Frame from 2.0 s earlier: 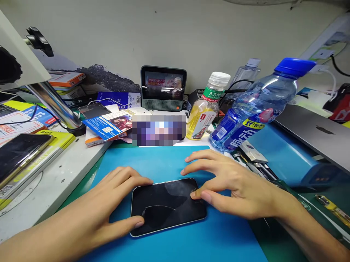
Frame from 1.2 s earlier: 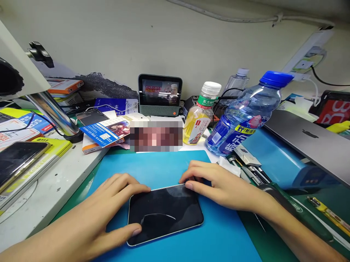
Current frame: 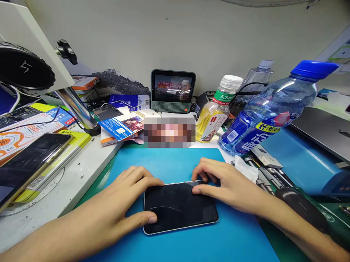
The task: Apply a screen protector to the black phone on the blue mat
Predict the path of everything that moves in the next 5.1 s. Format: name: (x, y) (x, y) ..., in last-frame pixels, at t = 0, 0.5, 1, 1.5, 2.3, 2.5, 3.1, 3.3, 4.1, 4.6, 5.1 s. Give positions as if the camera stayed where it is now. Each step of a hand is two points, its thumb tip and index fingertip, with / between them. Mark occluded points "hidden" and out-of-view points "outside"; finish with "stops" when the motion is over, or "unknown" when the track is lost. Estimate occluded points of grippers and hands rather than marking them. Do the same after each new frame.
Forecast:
left hand: (156, 211)/(164, 189) (157, 210)/(164, 189) (157, 211)/(165, 188) (161, 214)/(164, 191) (160, 216)/(165, 191) (161, 217)/(165, 191) (160, 218)/(165, 190) (160, 215)/(165, 191) (161, 217)/(166, 191) (159, 213)/(165, 189) (158, 218)/(164, 190)
right hand: (191, 187)/(195, 183) (194, 171)/(192, 178) (192, 174)/(194, 181) (206, 213)/(192, 182) (214, 214)/(189, 181) (214, 219)/(190, 183) (194, 224)/(189, 185) (196, 219)/(189, 185) (192, 223)/(189, 185) (210, 212)/(187, 181) (192, 219)/(187, 184)

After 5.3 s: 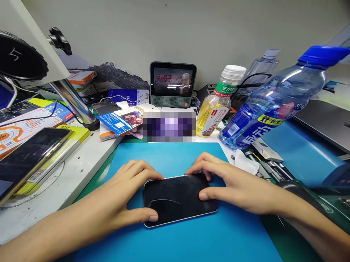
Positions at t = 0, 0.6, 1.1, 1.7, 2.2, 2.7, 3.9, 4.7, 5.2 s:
left hand: (160, 209)/(164, 184) (159, 210)/(163, 185) (157, 211)/(161, 186) (158, 209)/(162, 186) (158, 207)/(163, 186) (157, 203)/(165, 185) (158, 199)/(170, 183) (159, 192)/(165, 186) (165, 227)/(166, 185)
right hand: (196, 194)/(187, 176) (205, 191)/(187, 176) (209, 205)/(186, 173) (199, 214)/(181, 172) (194, 210)/(181, 175) (208, 205)/(187, 176) (195, 203)/(184, 178) (206, 205)/(184, 177) (208, 208)/(183, 174)

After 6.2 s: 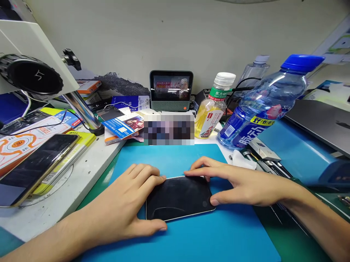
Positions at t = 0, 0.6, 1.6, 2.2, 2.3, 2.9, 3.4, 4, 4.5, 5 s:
left hand: (167, 224)/(167, 183) (166, 222)/(165, 185) (165, 220)/(165, 185) (165, 221)/(165, 184) (165, 220)/(166, 184) (164, 216)/(165, 183) (165, 218)/(165, 184) stops
right hand: (210, 203)/(185, 175) (206, 193)/(185, 176) (205, 188)/(186, 177) (206, 205)/(185, 177) (206, 200)/(186, 178) (206, 205)/(185, 177) (202, 201)/(184, 178) (198, 209)/(183, 177) (208, 205)/(183, 176) (202, 207)/(184, 176)

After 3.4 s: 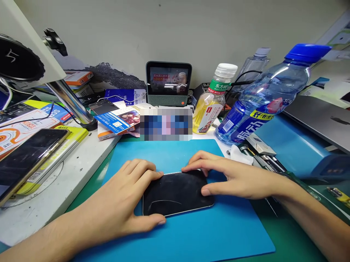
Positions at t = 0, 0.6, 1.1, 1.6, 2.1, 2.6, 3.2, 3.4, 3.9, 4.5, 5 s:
left hand: (163, 214)/(163, 180) (163, 215)/(163, 179) (163, 217)/(163, 179) (162, 216)/(164, 179) (162, 218)/(164, 180) (161, 215)/(164, 179) (163, 217)/(165, 179) (158, 208)/(165, 179) (152, 210)/(164, 188) (155, 218)/(165, 186) (155, 215)/(167, 186)
right hand: (201, 196)/(183, 173) (197, 204)/(181, 173) (207, 200)/(182, 171) (201, 202)/(182, 172) (189, 190)/(182, 172) (194, 168)/(183, 172) (193, 168)/(184, 173) (193, 170)/(184, 173) (193, 170)/(187, 173) (196, 188)/(185, 174) (200, 185)/(184, 172)

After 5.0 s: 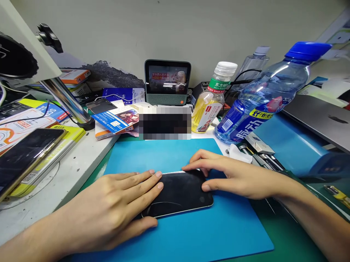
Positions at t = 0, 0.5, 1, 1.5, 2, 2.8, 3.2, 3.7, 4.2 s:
right hand: (200, 185)/(183, 172) (205, 191)/(185, 174) (205, 204)/(184, 172) (197, 179)/(185, 173) (202, 191)/(187, 176) (178, 162)/(169, 142) (165, 152)/(162, 130) (158, 159)/(156, 142) (156, 160)/(154, 142)

